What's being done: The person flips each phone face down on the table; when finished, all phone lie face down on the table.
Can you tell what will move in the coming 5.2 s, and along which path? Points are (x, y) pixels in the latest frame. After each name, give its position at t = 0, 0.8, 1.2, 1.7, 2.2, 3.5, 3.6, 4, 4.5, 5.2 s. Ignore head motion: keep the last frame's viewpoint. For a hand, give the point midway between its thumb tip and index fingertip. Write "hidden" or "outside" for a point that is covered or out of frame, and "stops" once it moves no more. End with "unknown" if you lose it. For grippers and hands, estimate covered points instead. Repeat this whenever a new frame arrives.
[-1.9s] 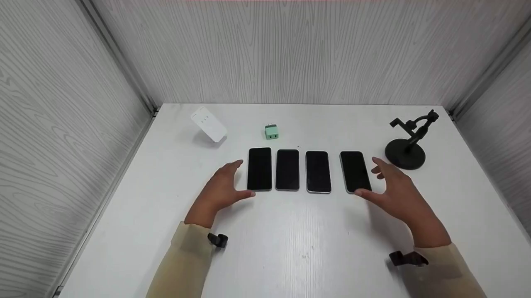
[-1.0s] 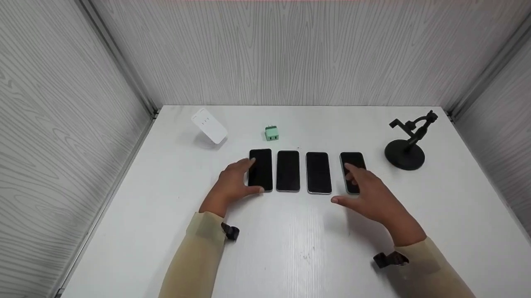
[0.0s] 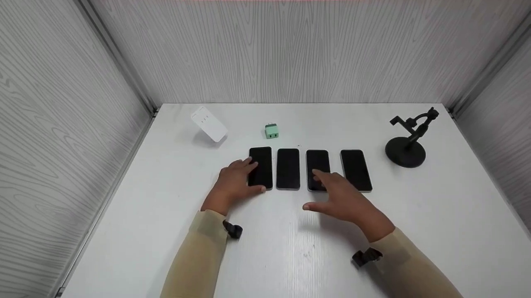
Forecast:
pale lavender smartphone: (261, 168) (257, 171) (253, 176) (252, 178) hidden (251, 177) stops
left hand: (258, 171) (251, 177) (247, 181) (244, 185) unknown
right hand: (305, 184) (293, 187) (280, 189) (264, 197) (260, 196) (256, 183) (256, 183) (251, 180) (248, 188) (250, 188)

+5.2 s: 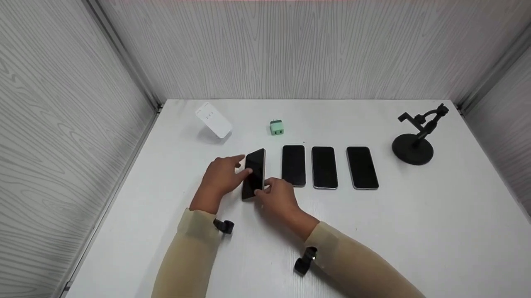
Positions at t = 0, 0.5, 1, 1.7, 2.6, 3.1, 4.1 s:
pale lavender smartphone: (254, 174) (254, 176) (255, 180) (244, 179) (230, 181) stops
left hand: (245, 159) (261, 146) (259, 153) (244, 146) (220, 153) stops
right hand: (255, 185) (254, 186) (254, 187) (247, 186) (247, 193) (244, 194) (232, 194)

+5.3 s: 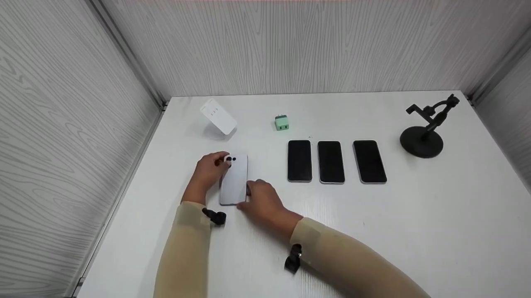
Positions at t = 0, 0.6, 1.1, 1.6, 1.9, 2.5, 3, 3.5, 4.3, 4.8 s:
left hand: (225, 154) (228, 157) (228, 156) (228, 157) (228, 157) (228, 157) (233, 152) (278, 158) (285, 161) (284, 162)
right hand: (239, 197) (239, 198) (245, 193) (279, 173) (295, 165) (299, 168) (299, 167) (300, 166) (298, 163) (291, 161)

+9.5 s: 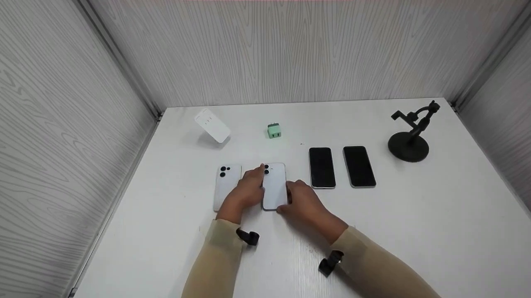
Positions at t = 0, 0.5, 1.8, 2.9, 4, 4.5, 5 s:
left hand: (259, 170) (259, 173) (259, 176) (283, 163) (308, 169) (310, 171) (311, 175)
right hand: (277, 198) (277, 200) (332, 168) (327, 179) (327, 179) (321, 177) (322, 165)

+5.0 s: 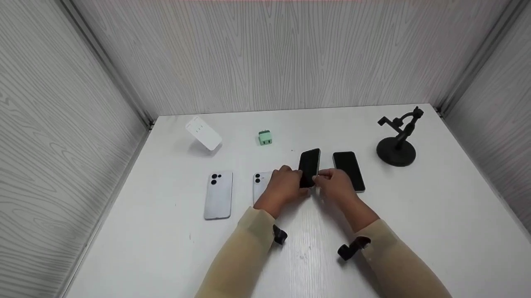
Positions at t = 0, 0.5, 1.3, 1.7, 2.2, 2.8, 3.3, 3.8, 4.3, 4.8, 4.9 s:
light blue smartphone: (309, 168) (310, 169) (319, 180) (321, 189) (320, 192) (316, 196) (320, 197) stops
left hand: (301, 180) (304, 183) (309, 172) (317, 160) (318, 171) (308, 170) (307, 171) (310, 171) (309, 173) (307, 178) (307, 178)
right hand: (312, 171) (311, 172) (322, 186) (324, 197) (323, 201) (313, 211) (318, 206) (331, 212) stops

